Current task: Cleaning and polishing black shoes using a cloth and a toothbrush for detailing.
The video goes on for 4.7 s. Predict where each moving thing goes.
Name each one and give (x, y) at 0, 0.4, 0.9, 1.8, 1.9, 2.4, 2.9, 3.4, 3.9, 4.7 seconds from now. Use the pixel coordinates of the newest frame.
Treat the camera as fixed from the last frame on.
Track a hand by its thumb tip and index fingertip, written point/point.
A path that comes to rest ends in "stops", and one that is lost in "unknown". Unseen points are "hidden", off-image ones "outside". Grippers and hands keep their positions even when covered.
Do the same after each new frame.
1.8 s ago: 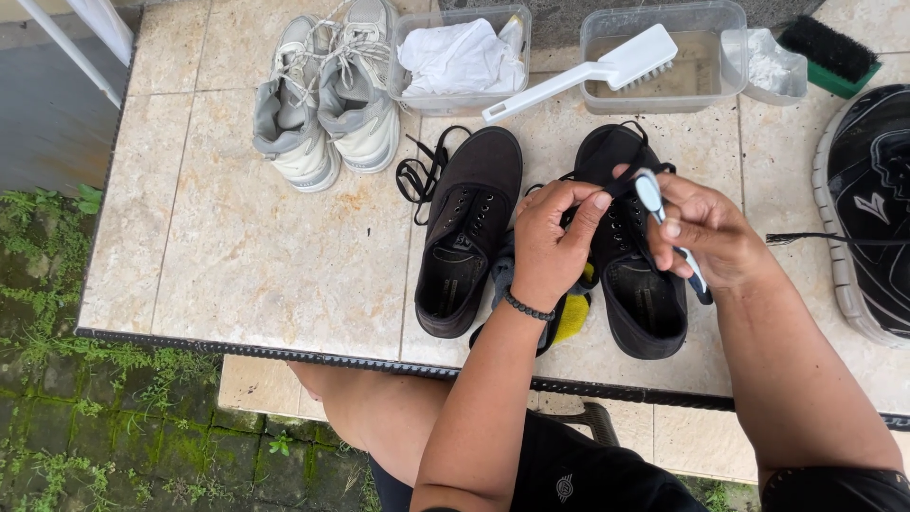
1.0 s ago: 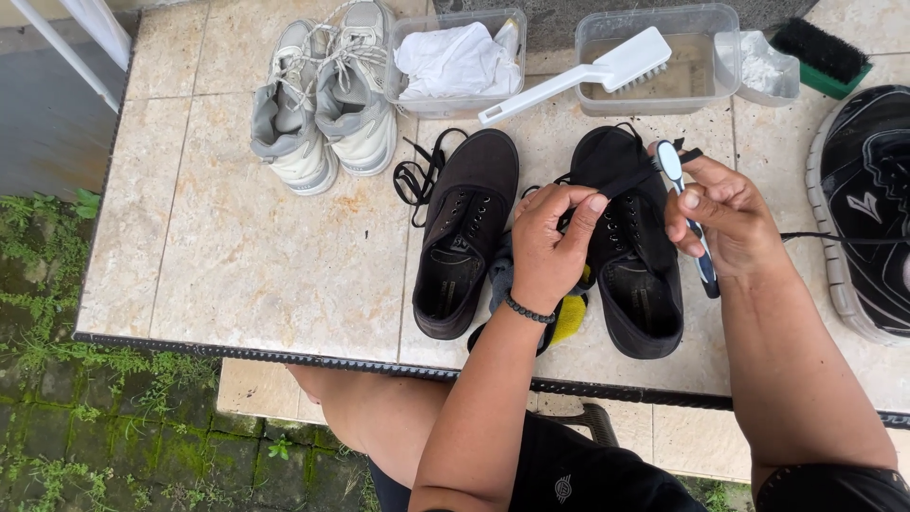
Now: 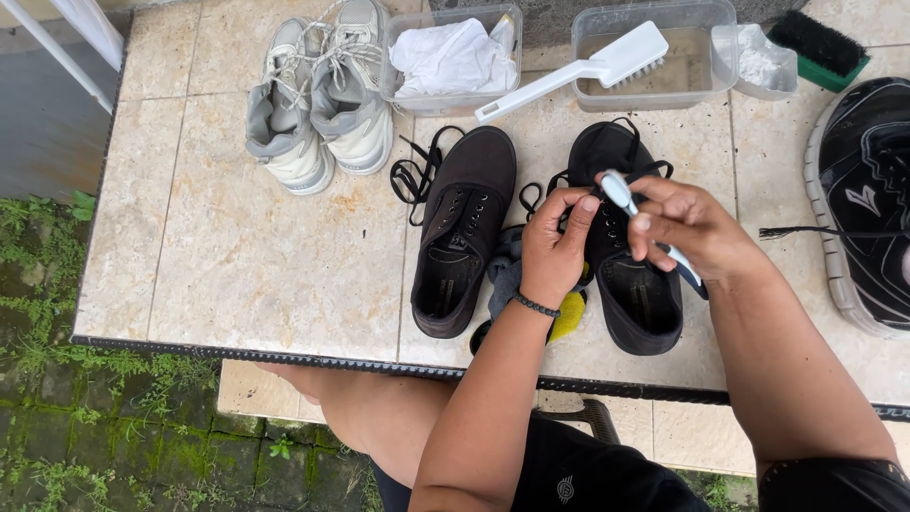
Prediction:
white and blue toothbrush: (653, 233) (653, 232) (654, 237) (646, 245) (677, 219) (672, 225) (668, 229) (650, 245) stops
black shoelace: (600, 191) (600, 193) (601, 194) (615, 200) (619, 185) (613, 184) (607, 188) (609, 191) (599, 193) (599, 191)
right hand: (633, 228)/(607, 195) (633, 221)/(611, 198) (633, 230)/(612, 204) (631, 231)/(601, 187) (657, 200)/(640, 157) (651, 204)/(629, 171) (653, 221)/(632, 178) (629, 242)/(603, 207) (633, 229)/(613, 193) (631, 237)/(604, 199)

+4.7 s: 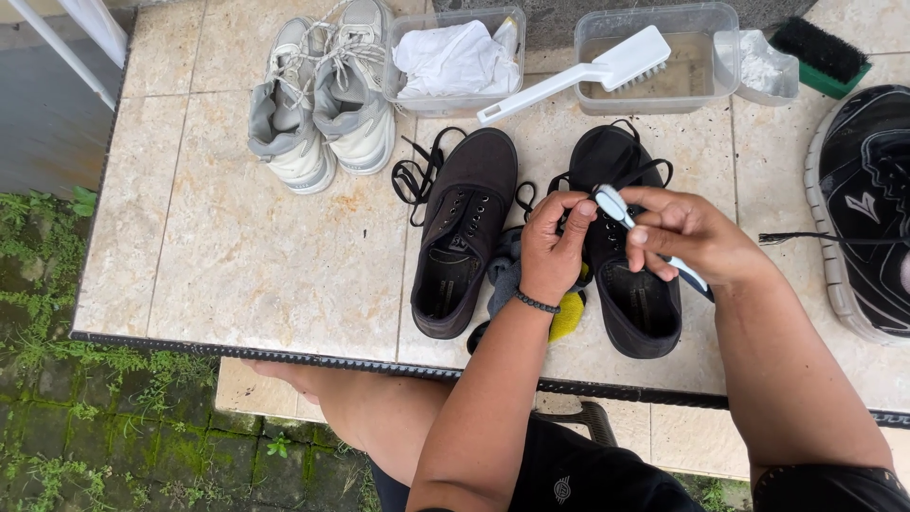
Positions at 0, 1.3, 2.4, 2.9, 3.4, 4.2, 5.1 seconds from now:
white and blue toothbrush: (653, 242) (652, 246) (668, 229) (654, 245) (658, 239) (695, 212) (674, 226)
black shoelace: (600, 193) (606, 193) (612, 189) (610, 200) (610, 202) (626, 176) (616, 188)
right hand: (631, 240)/(604, 202) (632, 238)/(602, 205) (650, 218)/(622, 175) (637, 242)/(606, 200) (642, 234)/(618, 197) (686, 191)/(668, 142) (659, 211)/(634, 168)

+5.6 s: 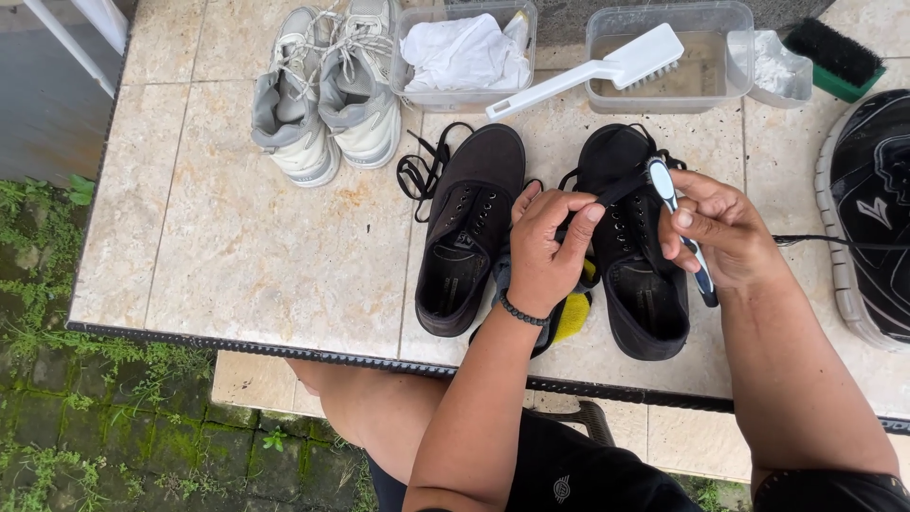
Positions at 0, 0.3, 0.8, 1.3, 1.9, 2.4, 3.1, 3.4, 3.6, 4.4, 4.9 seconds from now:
white and blue toothbrush: (684, 232) (660, 247) (661, 249) (677, 235) (677, 231) (671, 236) (695, 217) (663, 248) stops
black shoelace: (624, 186) (612, 199) (618, 197) (622, 194) (622, 191) (613, 192) (623, 181) (597, 190) (611, 197) (618, 203) (622, 200)
left hand: (595, 212)/(597, 215) (600, 213)/(605, 219) (606, 217)/(608, 218) (606, 216)/(606, 213) (600, 211)/(600, 209) (589, 211)/(591, 201) (591, 211)/(582, 206) (571, 198)/(571, 205) (602, 214)/(603, 215) (616, 224)/(613, 215) (615, 222)/(613, 211)
right hand: (673, 219)/(649, 177) (647, 248)/(621, 201) (645, 250)/(617, 212) (666, 224)/(652, 191) (663, 218)/(652, 188) (660, 226)/(643, 191) (685, 194)/(664, 152) (647, 244)/(609, 203) (647, 254)/(610, 207) (646, 245)/(619, 214) (646, 250)/(613, 195)

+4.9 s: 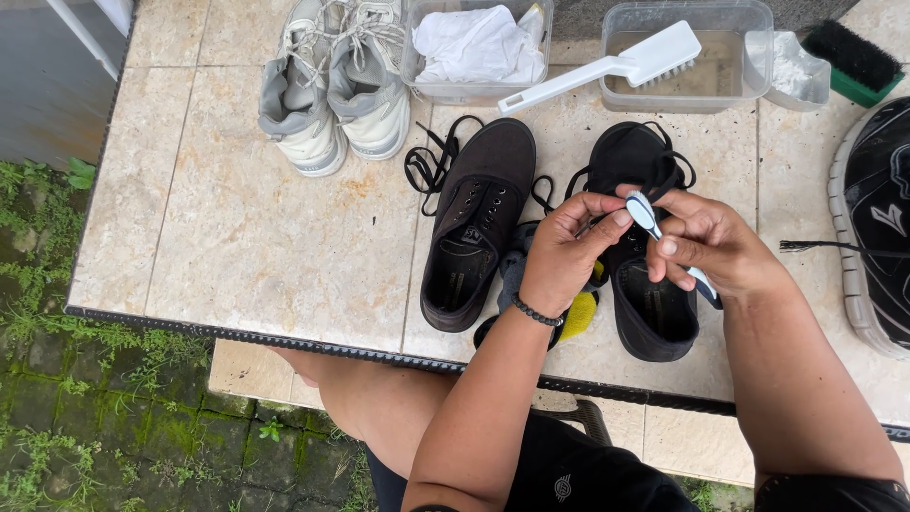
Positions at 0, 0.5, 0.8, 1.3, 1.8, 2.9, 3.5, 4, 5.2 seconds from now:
white and blue toothbrush: (673, 250) (673, 246) (671, 252) (676, 245) (669, 254) (698, 230) (692, 231) (711, 221) (675, 243)
black shoelace: (634, 198) (631, 200) (636, 199) (628, 203) (611, 195) (648, 172) (636, 188) (643, 178) (622, 199)
left hand: (626, 220)/(624, 209) (625, 218)/(623, 211) (623, 218)/(621, 211) (615, 213)/(612, 211) (601, 207)/(600, 202) (583, 206)/(566, 168) (615, 213)/(610, 214) (608, 213)/(605, 218) (610, 215)/(605, 223)
right hand: (657, 249)/(625, 193) (659, 241)/(632, 204) (659, 249)/(624, 202) (663, 239)/(641, 220) (656, 249)/(615, 195) (689, 212)/(677, 178) (685, 208)/(666, 173) (703, 201)/(686, 152) (665, 229)/(644, 185)

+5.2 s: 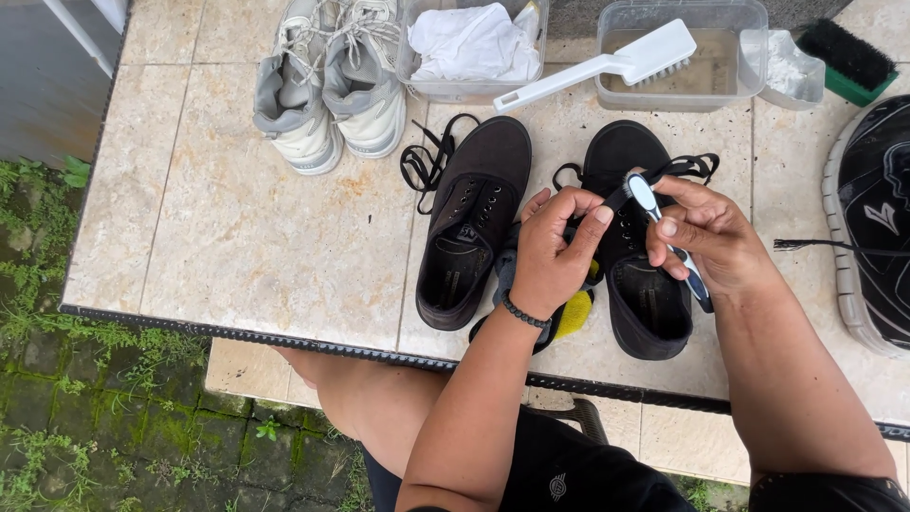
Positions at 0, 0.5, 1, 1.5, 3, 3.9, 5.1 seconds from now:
white and blue toothbrush: (671, 242) (705, 222) (733, 209) (662, 256) (687, 239) (664, 250) (676, 243)
black shoelace: (619, 198) (640, 182) (651, 165) (619, 195) (628, 198) (635, 192) (627, 191)
left hand: (606, 213)/(601, 222) (604, 215)/(599, 223) (592, 209)/(588, 216) (611, 214)/(613, 216) (606, 214)/(590, 214) (617, 218)/(618, 198) (609, 216)/(596, 173)
right hand: (661, 227)/(641, 183) (697, 199)/(690, 163) (736, 192)/(734, 136) (651, 254)/(619, 204) (677, 228)/(657, 196) (654, 249)/(632, 208) (672, 234)/(649, 189)

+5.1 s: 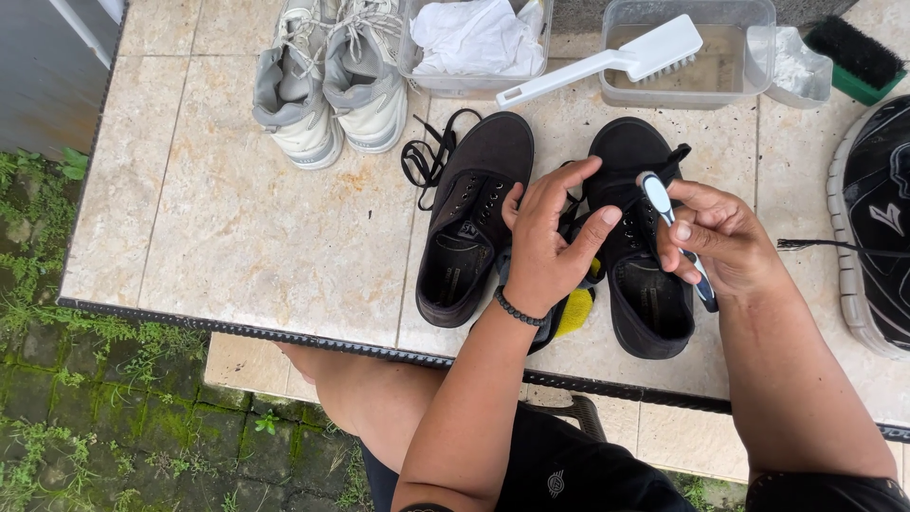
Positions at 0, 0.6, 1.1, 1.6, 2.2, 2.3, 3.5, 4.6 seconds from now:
white and blue toothbrush: (680, 242) (673, 247) (679, 242) (674, 243) (683, 235) (682, 235) (676, 251) (656, 264)
black shoelace: (631, 188) (622, 207) (629, 199) (624, 199) (630, 193) (631, 194) (613, 195) (599, 211)
left hand: (613, 213)/(601, 170) (628, 225)/(619, 214) (618, 221)/(617, 208) (612, 215)/(613, 210) (614, 217)/(618, 209) (618, 220)/(618, 209) (605, 207)/(603, 206) (588, 210)/(593, 219)
right hand: (676, 233)/(654, 186) (663, 239)/(634, 195) (674, 228)/(648, 183) (663, 230)/(641, 189) (669, 219)/(661, 183) (669, 220)/(659, 184) (673, 247)/(637, 181) (642, 265)/(608, 213)

